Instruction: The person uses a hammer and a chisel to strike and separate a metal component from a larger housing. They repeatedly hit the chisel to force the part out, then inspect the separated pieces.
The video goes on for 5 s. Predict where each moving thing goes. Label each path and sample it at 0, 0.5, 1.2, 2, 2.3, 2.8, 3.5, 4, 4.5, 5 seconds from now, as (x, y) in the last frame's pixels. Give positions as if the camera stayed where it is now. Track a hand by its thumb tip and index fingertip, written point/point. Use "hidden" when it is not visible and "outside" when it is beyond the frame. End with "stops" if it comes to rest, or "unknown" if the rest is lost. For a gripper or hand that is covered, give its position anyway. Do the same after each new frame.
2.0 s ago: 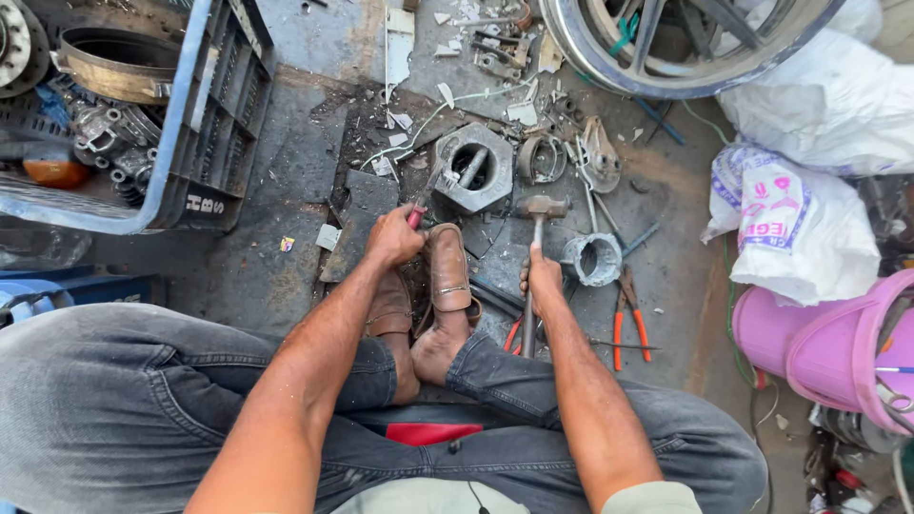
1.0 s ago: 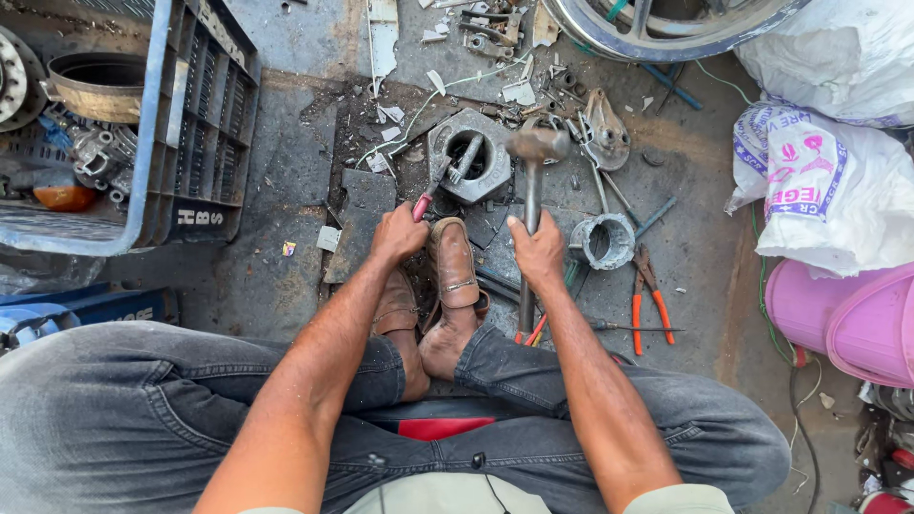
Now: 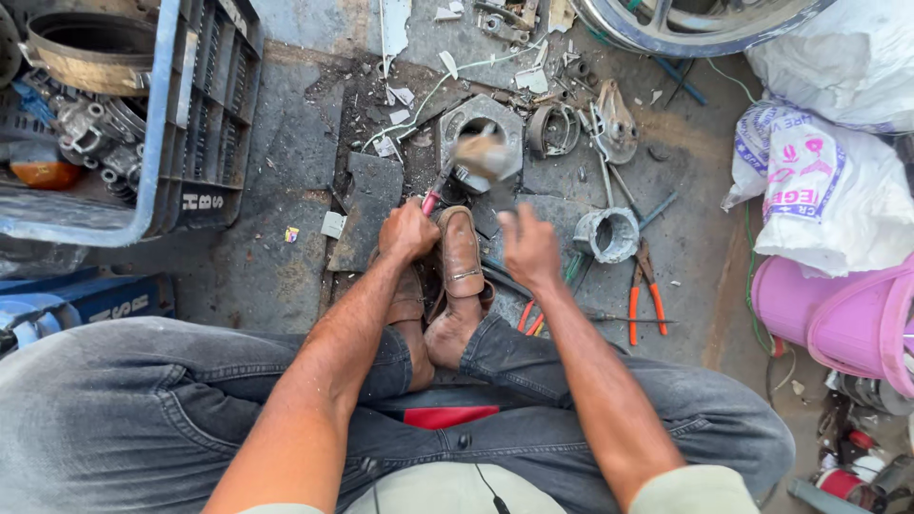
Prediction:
metal-handled hammer: (500, 197) (547, 181) (487, 207) (526, 177) (514, 192) (588, 158) (489, 212) (528, 216) (543, 205) (533, 192)
right hand: (505, 214)/(515, 220) (542, 200)/(543, 212) (498, 212)/(511, 217) (529, 199)/(539, 212) (511, 207)/(529, 207) (559, 189)/(558, 190) (494, 220)/(515, 221) (515, 225)/(528, 211) (516, 222)/(532, 216) (515, 219)/(526, 220)

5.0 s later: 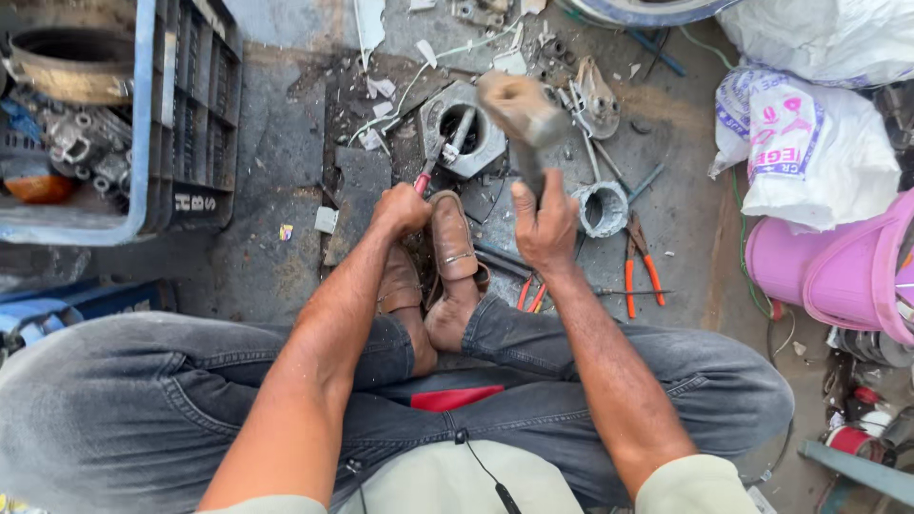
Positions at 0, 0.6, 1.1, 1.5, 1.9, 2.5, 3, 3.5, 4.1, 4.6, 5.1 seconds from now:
metal-handled hammer: (530, 160) (546, 149) (518, 162) (507, 204) (525, 214) (541, 282) (541, 282) (529, 230) (525, 213) (492, 187) (479, 192)
pink-handled pliers: (424, 178) (419, 180) (412, 182) (410, 179) (407, 171) (431, 180) (448, 195) (425, 180) (409, 177) (414, 169) (416, 169)
small silver metal component: (450, 151) (447, 153) (440, 156) (440, 156) (438, 149) (474, 158) (496, 177) (463, 154) (438, 156) hidden hidden
left hand: (428, 205)/(409, 203) (415, 211)/(407, 204) (413, 211)/(399, 204) (404, 210)/(402, 216) (403, 205)/(396, 206) (423, 214)/(421, 210) (437, 231)/(433, 218) (418, 206)/(411, 197) (401, 194)/(391, 211) (412, 171)/(399, 206) (412, 179)/(397, 205)
right hand: (516, 193)/(528, 195) (532, 175)/(538, 184) (508, 183)/(522, 194) (494, 210)/(500, 226) (507, 212)/(510, 228) (500, 196)/(520, 175) (490, 182)/(503, 175) (513, 197)/(533, 196) (501, 218)/(510, 224) (485, 203)/(501, 206) (476, 208)/(494, 203)

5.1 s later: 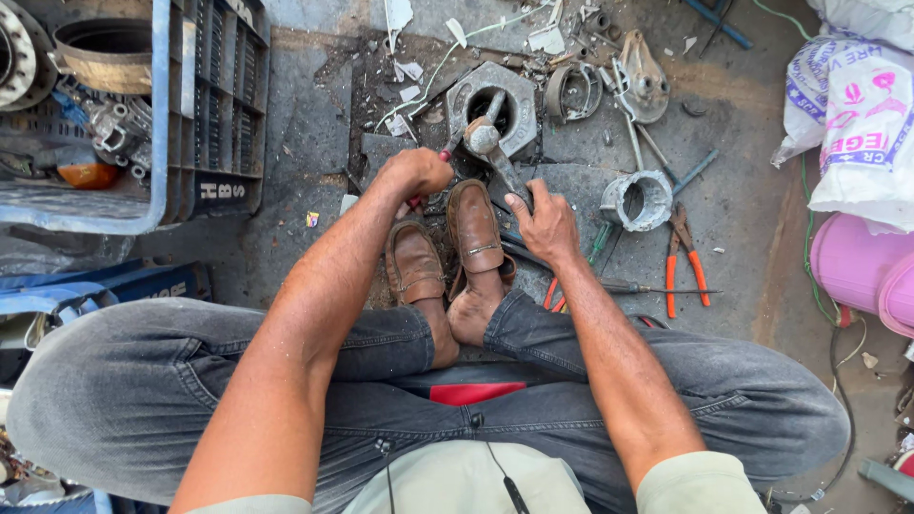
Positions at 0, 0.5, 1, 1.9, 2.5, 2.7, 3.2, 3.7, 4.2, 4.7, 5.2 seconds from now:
metal-handled hammer: (510, 178) (511, 173) (526, 140) (515, 179) (558, 185) (562, 187) (577, 213) (569, 211) stops
pink-handled pliers: (446, 154) (440, 159) (442, 163) (454, 175) (451, 174) (448, 172) (444, 174) (445, 180) stops
left hand: (442, 165)/(426, 191) (435, 176)/(421, 174) (436, 190)/(426, 183) (462, 197)/(440, 185) (450, 197)/(440, 186) (447, 194)/(439, 184) (442, 196)/(432, 186) (445, 202)/(434, 190) stops
right hand: (508, 196)/(527, 190) (505, 189)/(523, 190) (529, 163)/(530, 173) (523, 190)/(533, 203) (554, 190)/(551, 214) (557, 188)/(551, 213) (565, 203)/(578, 215) (501, 147)/(511, 136) (503, 151)/(521, 142) (506, 156)/(531, 141) (509, 148)/(528, 144)

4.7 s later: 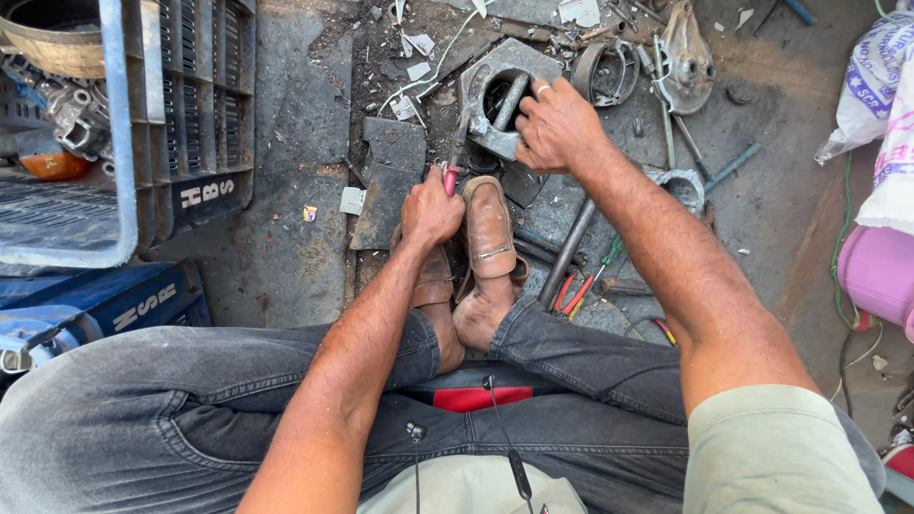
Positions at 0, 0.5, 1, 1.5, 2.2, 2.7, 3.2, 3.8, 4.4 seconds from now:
metal-handled hammer: (578, 228) (578, 228) (578, 228) (578, 228) (578, 228) (578, 228) (578, 228) (578, 228) (587, 206)
pink-handled pliers: (451, 173) (450, 172) (450, 171) (450, 171) (452, 172) (451, 171) (450, 170) (449, 148) (446, 149)
left hand: (450, 198)/(440, 178) (451, 195)/(439, 176) (453, 194)/(441, 174) (452, 193)/(441, 179) (453, 194)/(443, 176) (454, 193)/(442, 177) (452, 190)/(442, 174) (452, 175)/(438, 162) (449, 174)/(434, 161)
right hand: (517, 145)/(546, 129) (521, 136)/(542, 131) (516, 132)/(550, 122) (539, 113)/(540, 109) (545, 147)/(546, 127) (558, 121)/(559, 110) (753, 147)/(762, 145) (586, 298)/(587, 288) (564, 228)/(597, 222)

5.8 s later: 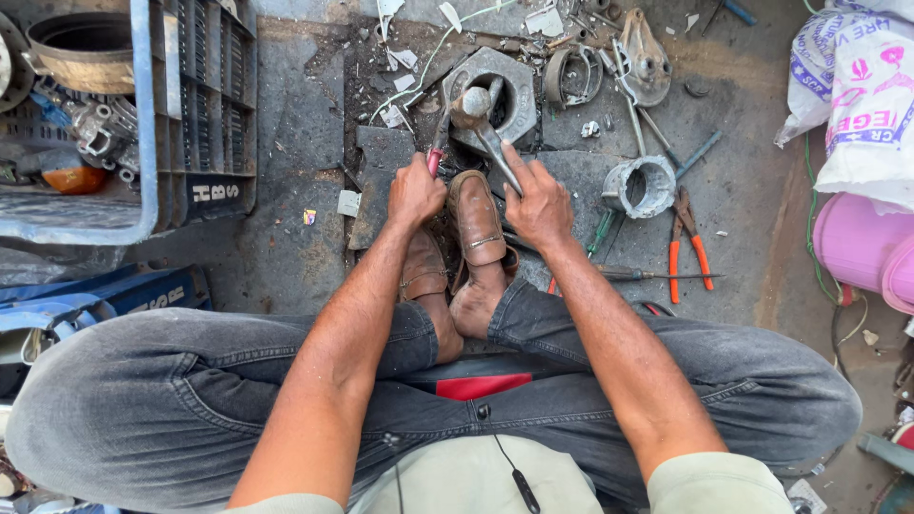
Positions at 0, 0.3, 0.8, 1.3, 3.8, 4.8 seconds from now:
metal-handled hammer: (496, 150) (494, 148) (498, 132) (472, 149) outside (507, 142)
pink-handled pliers: (436, 154) (434, 153) (441, 157) (449, 160) (457, 163) (446, 160)
small silver metal component: hidden hidden (458, 116) hidden (474, 116) (595, 131)
left hand: (433, 181)/(423, 169) (433, 176)/(421, 163) (452, 182)/(434, 173) (457, 182)/(441, 174) (471, 183)/(448, 175) (455, 175)/(442, 167)
right hand: (508, 188)/(507, 141) (509, 188)/(507, 139) (504, 167)/(521, 134) (490, 177)/(497, 134) (717, 71)/(693, 91) (532, 171)/(559, 178)

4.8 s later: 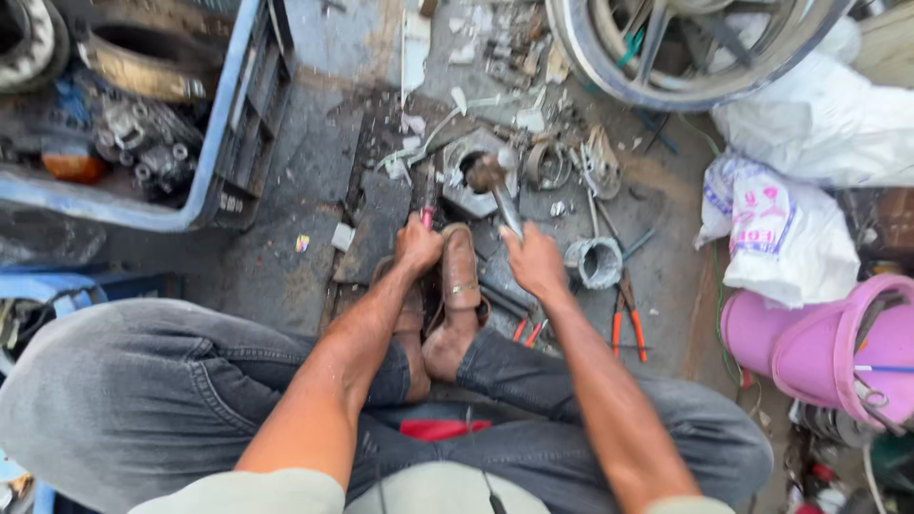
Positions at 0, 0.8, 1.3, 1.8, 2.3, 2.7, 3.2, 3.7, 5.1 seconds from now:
metal-handled hammer: (504, 203) (550, 279) (578, 293) (578, 293) (578, 293) (540, 303) (536, 299) (542, 268) (496, 197)
pink-handled pliers: (427, 213) (410, 205) (396, 218) (391, 222) (403, 217) (415, 215) (424, 205) (425, 201) (425, 212)
left hand: (433, 227)/(421, 218) (427, 225)/(418, 216) (420, 234)/(415, 231) (413, 240)/(410, 237) (412, 240)/(408, 232) (423, 234)/(412, 228) (430, 225)/(412, 221) (426, 225)/(414, 219) (421, 234)/(415, 223)
right hand: (504, 234)/(524, 244) (530, 289)/(547, 286) (499, 227)/(506, 209) (508, 192)/(508, 171) (584, 235)/(591, 231) (508, 322)/(520, 306) (509, 311)/(519, 290) (523, 281)/(531, 270) (479, 229)/(491, 237)

